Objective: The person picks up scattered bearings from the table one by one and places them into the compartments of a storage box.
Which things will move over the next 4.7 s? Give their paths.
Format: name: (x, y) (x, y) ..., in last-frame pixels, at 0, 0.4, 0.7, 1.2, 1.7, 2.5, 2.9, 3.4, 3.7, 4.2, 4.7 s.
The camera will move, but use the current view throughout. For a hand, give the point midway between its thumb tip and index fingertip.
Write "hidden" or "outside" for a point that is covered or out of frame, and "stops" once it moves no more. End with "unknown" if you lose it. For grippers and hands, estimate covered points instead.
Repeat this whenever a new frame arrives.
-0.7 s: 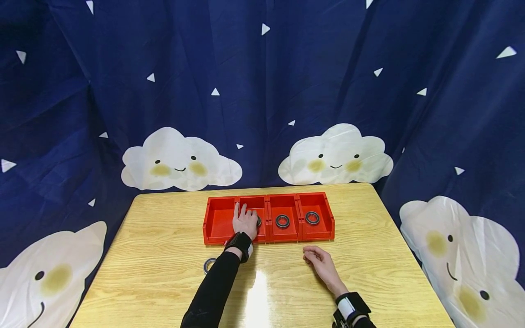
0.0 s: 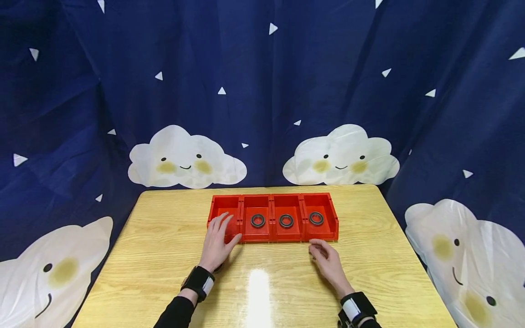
dark metal ring bearing: (215, 263) (215, 263) (215, 263) (214, 263) (215, 263) (217, 248) (219, 240) (222, 227) (223, 221) (226, 215) (226, 215)
left hand: (239, 225) (223, 242) (223, 253) (221, 263) (220, 262) (222, 249) (224, 242) (227, 228) (228, 222) (229, 215) (229, 215)

